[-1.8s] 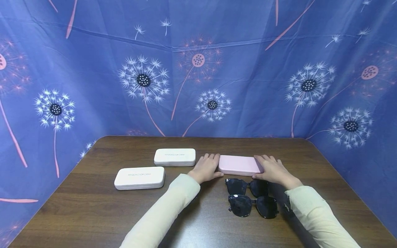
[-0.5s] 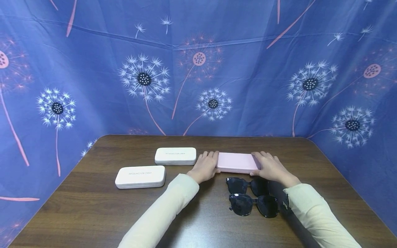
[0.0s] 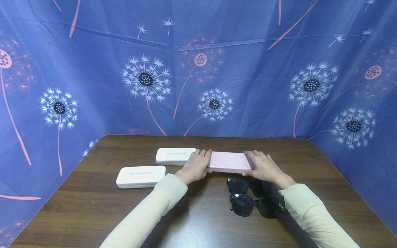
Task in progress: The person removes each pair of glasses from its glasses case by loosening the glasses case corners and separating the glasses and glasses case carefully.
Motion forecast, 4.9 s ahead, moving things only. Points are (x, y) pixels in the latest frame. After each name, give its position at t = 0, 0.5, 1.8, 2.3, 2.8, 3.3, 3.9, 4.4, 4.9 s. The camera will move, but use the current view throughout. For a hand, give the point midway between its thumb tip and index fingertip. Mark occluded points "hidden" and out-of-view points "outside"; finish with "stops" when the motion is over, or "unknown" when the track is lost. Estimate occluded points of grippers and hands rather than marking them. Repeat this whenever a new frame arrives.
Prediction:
pink glasses case: (231, 162) (217, 166) (197, 179) stops
left hand: (215, 161) (202, 165) (182, 179) stops
right hand: (248, 164) (234, 168) (215, 183) (215, 185) (215, 183) (216, 183) (216, 184) (216, 182) (216, 179)

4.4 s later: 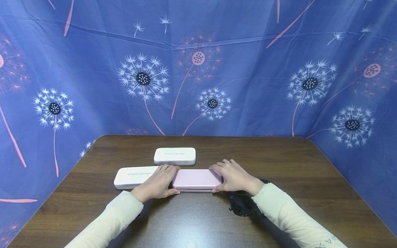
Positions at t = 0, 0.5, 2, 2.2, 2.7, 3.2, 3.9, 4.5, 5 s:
right hand: (215, 182) (215, 179) (215, 171) (216, 168) (215, 160) (215, 158) (214, 157) (206, 167) (203, 175)

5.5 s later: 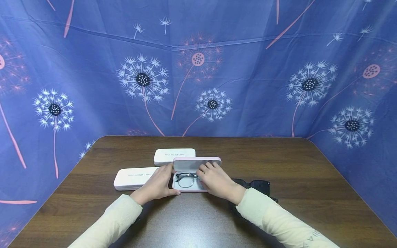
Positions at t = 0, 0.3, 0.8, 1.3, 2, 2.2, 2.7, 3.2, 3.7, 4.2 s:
clear-lens eyeglasses with dark frame: (195, 180) (195, 180) (195, 179) (195, 180) (195, 181) (196, 180) (199, 177) (210, 172) (224, 171) (238, 170)
right hand: (202, 181) (201, 180) (200, 178) (200, 178) (200, 178) (201, 178) (206, 174) (217, 170) (231, 169) (244, 169)

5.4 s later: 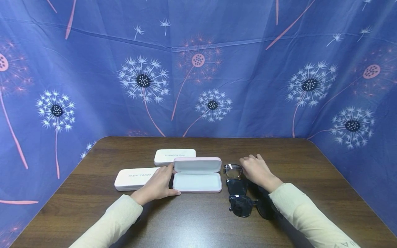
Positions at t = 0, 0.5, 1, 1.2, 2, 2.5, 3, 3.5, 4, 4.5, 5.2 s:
right hand: (248, 169) (248, 169) (248, 168) (247, 166) (226, 162) (216, 160) (213, 160) (213, 160) (212, 160) (211, 166) (210, 182)

